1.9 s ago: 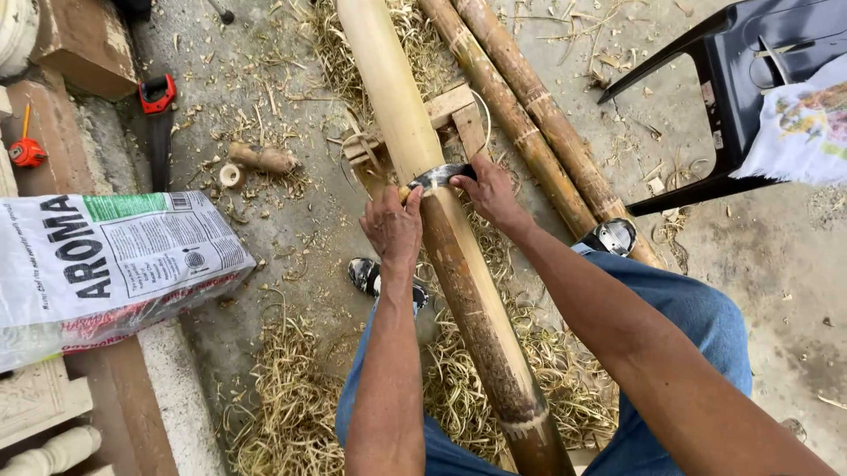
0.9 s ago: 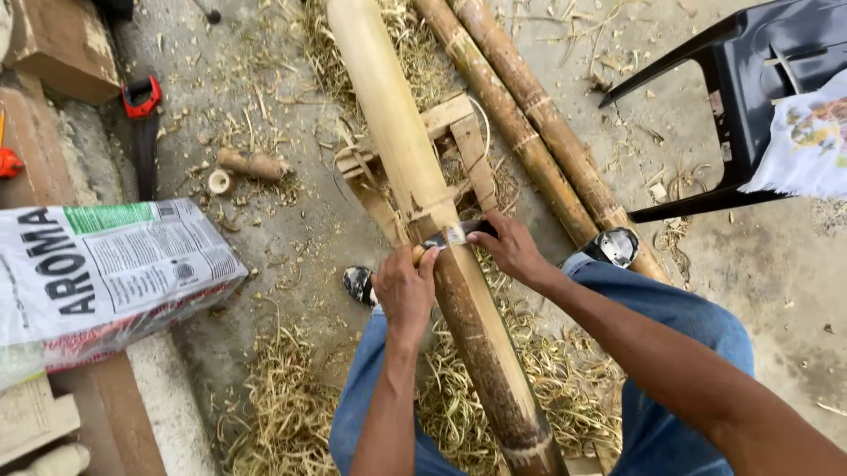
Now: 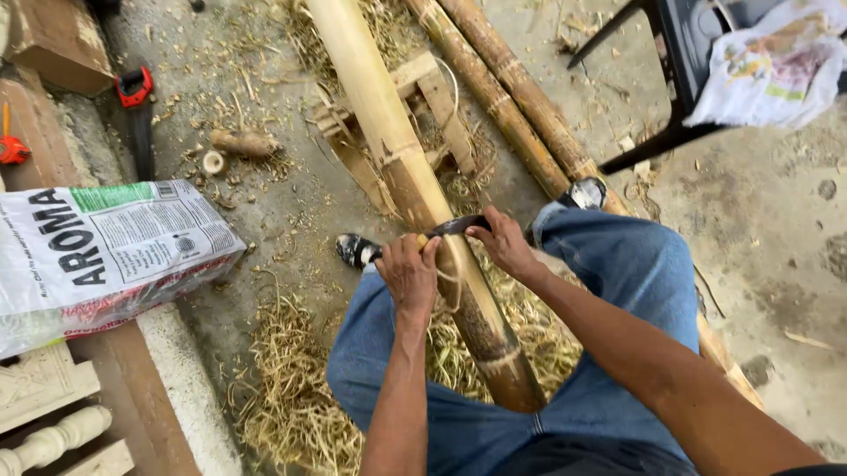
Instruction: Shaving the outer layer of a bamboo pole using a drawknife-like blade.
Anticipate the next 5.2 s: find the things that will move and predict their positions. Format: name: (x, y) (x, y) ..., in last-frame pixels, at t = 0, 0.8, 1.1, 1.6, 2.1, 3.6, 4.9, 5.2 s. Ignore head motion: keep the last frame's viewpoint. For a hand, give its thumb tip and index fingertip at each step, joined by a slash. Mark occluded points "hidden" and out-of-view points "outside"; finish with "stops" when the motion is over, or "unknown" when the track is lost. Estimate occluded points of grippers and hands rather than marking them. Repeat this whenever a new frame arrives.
curved knife with wooden handle: (449, 229) (406, 147) (421, 165) (494, 297) (457, 267) (413, 193) (478, 321) (400, 159)
left hand: (439, 240)/(418, 243) (395, 165)/(381, 174) (410, 183)/(390, 190) (489, 314)/(469, 315) (446, 281)/(431, 284) (401, 202)/(389, 207) (463, 329)/(449, 327) (393, 175)/(381, 184)
right hand: (470, 228)/(487, 227) (428, 143)/(434, 143) (439, 165)/(451, 161) (516, 294)/(526, 294) (480, 258)/(486, 256) (435, 183)/(443, 184) (503, 318)/(514, 314) (422, 156)/(430, 157)

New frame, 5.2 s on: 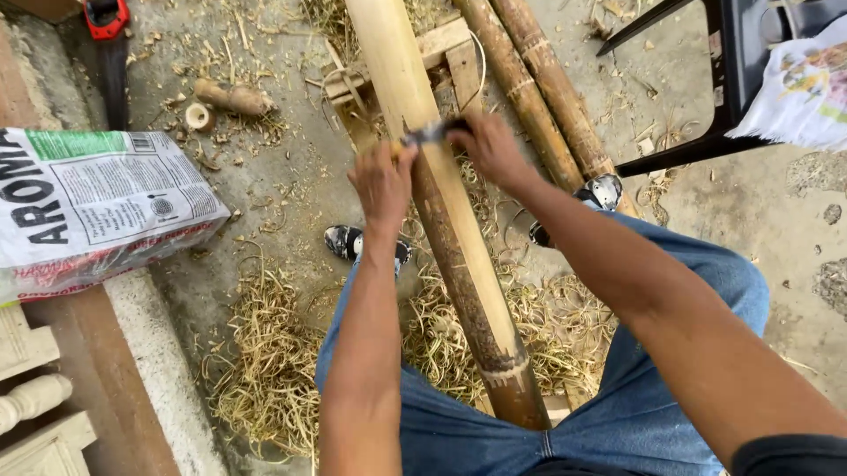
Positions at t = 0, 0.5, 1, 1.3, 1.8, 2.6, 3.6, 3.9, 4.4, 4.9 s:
curved knife with wooden handle: (425, 135) (452, 178) (502, 311) (488, 308) (488, 302) (436, 148) (438, 155) (465, 241) (485, 310) (411, 89)
left hand: (415, 152)/(400, 160) (441, 197)/(418, 198) (495, 326)/(473, 319) (480, 319)/(462, 317) (480, 324)/(462, 318) (424, 161)/(410, 168) (431, 172)/(409, 173) (457, 253)/(438, 254) (473, 321)/(458, 316) (400, 107)/(385, 115)
right hand: (452, 135)/(458, 137) (473, 182)/(487, 177) (525, 309)/(534, 307) (513, 302)/(520, 295) (520, 311)/(520, 302) (455, 141)/(468, 141) (458, 156)/(478, 153) (487, 239)/(506, 235) (508, 306)/(526, 307) (433, 88)/(452, 85)

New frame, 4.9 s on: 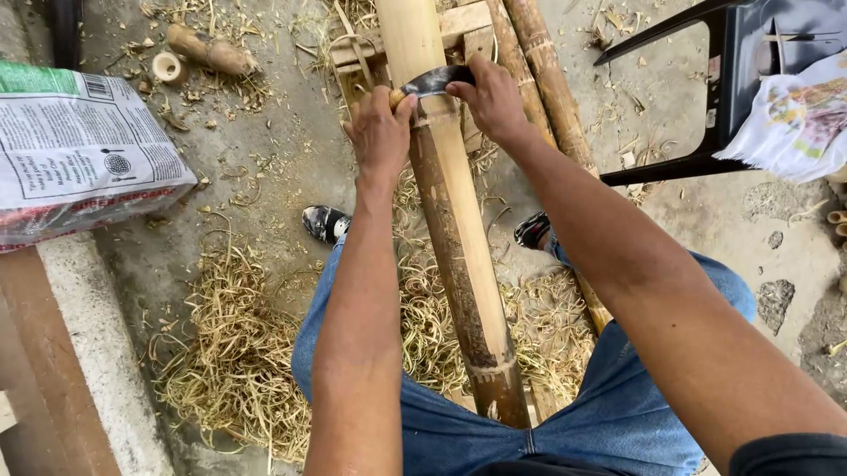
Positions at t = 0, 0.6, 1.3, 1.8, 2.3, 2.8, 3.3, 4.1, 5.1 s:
curved knife with wooden handle: (427, 82) (463, 224) (489, 294) (425, 81) (436, 129) (466, 260) (432, 100) (480, 319) (445, 191)
left hand: (415, 100)/(395, 106) (451, 238)/(429, 230) (474, 308)/(456, 301) (412, 95)/(396, 106) (422, 142)/(403, 147) (450, 256)/(436, 258) (418, 111)/(398, 118) (457, 322)/(448, 316) (432, 206)/(411, 201)
right hand: (451, 84)/(469, 83) (484, 225)/(500, 225) (509, 296)/(522, 291) (446, 80)/(462, 79) (449, 131)/(479, 124) (490, 255)/(509, 254) (449, 101)/(473, 100) (502, 324)/(524, 322) (464, 195)/(485, 192)

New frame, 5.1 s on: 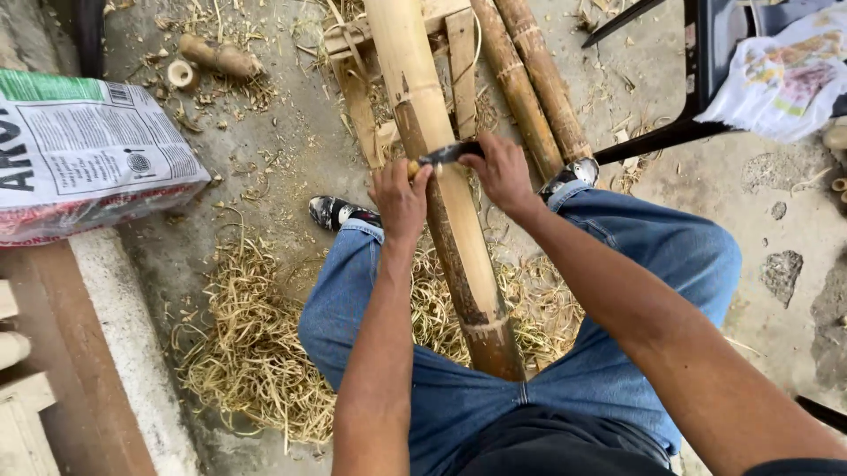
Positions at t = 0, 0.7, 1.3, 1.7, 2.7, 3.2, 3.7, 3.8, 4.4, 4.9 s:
curved knife with wooden handle: (442, 155) (475, 297) (452, 207) (478, 301) (395, 237) (427, 245) (411, 280) (398, 283) (369, 154) (406, 85)
partly shaved thick bamboo pole: (417, 97) (417, 97) (417, 97) (417, 97) (442, 70) (435, 69) (416, 74) (417, 79) (429, 75) (412, 95)
left hand: (431, 169)/(410, 167) (463, 306)/(447, 302) (437, 224)/(419, 217) (468, 316)/(450, 308) (420, 253)/(424, 258) (437, 255)/(443, 260) (421, 274)/(418, 283) (410, 272)/(409, 281) (361, 213)/(357, 225) (396, 103)/(371, 118)
right hand: (461, 156)/(481, 154) (495, 300)/(509, 292) (470, 205)/(481, 204) (510, 285)/(516, 282) (450, 251)/(495, 234) (442, 256)/(485, 239) (431, 258)/(469, 234) (432, 257)/(473, 230) (454, 244)/(491, 216) (428, 90)/(435, 89)

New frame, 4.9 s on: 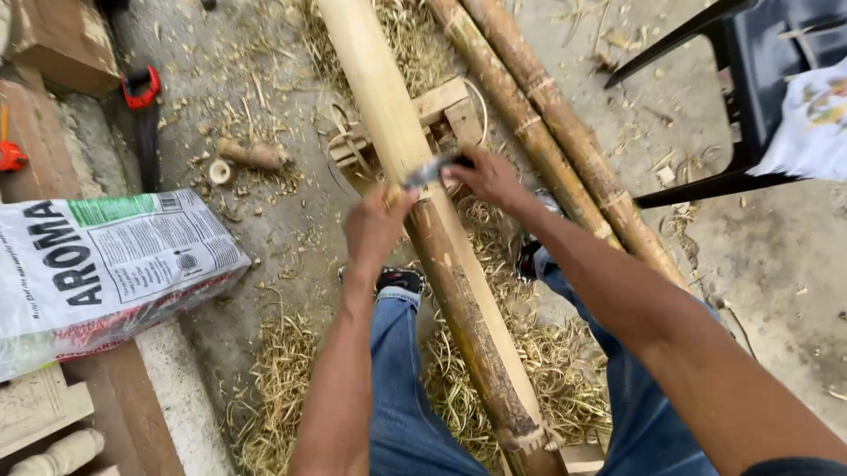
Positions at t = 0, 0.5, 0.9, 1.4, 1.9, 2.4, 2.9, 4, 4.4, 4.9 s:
curved knife with wooden handle: (422, 175) (410, 159) (423, 192) (481, 301) (468, 308) (391, 141) (410, 180) (443, 279) (402, 184) (385, 148)
left hand: (412, 196)/(393, 211) (398, 176)/(377, 191) (414, 213)/(389, 228) (473, 323)/(450, 331) (461, 326)/(446, 335) (380, 157)/(362, 171) (402, 196)/(380, 205) (434, 297)/(415, 295) (389, 199)/(370, 200) (377, 166)/(360, 176)
right hand: (444, 174)/(453, 168) (429, 159)/(445, 153) (440, 198)/(459, 190) (498, 303)/(516, 298) (500, 302)/(512, 304) (417, 141)/(431, 138) (431, 180)/(453, 176) (472, 269)/(483, 266) (426, 182)/(440, 177) (410, 153)/(423, 147)

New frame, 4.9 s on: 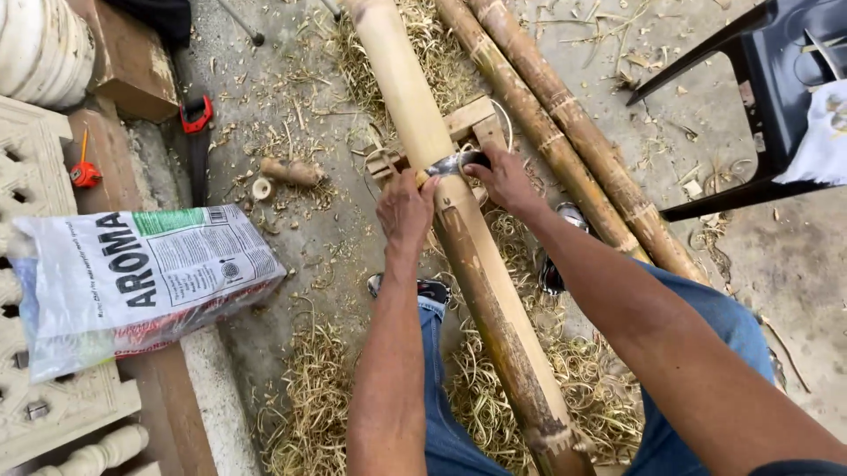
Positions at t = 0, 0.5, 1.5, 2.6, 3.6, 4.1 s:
curved knife with wooden handle: (443, 165) (513, 273) (440, 160) (499, 310) (473, 210) (534, 314)
left hand: (436, 182)/(418, 191) (505, 286)/(483, 293) (433, 175)/(414, 185) (492, 320)/(475, 322) (465, 224)/(443, 226) (526, 330)/(504, 328)
right hand: (466, 170)/(478, 164) (535, 271)/(546, 270) (463, 157)/(473, 153) (524, 301)/(532, 297) (490, 212)/(504, 204) (552, 314)/(561, 313)

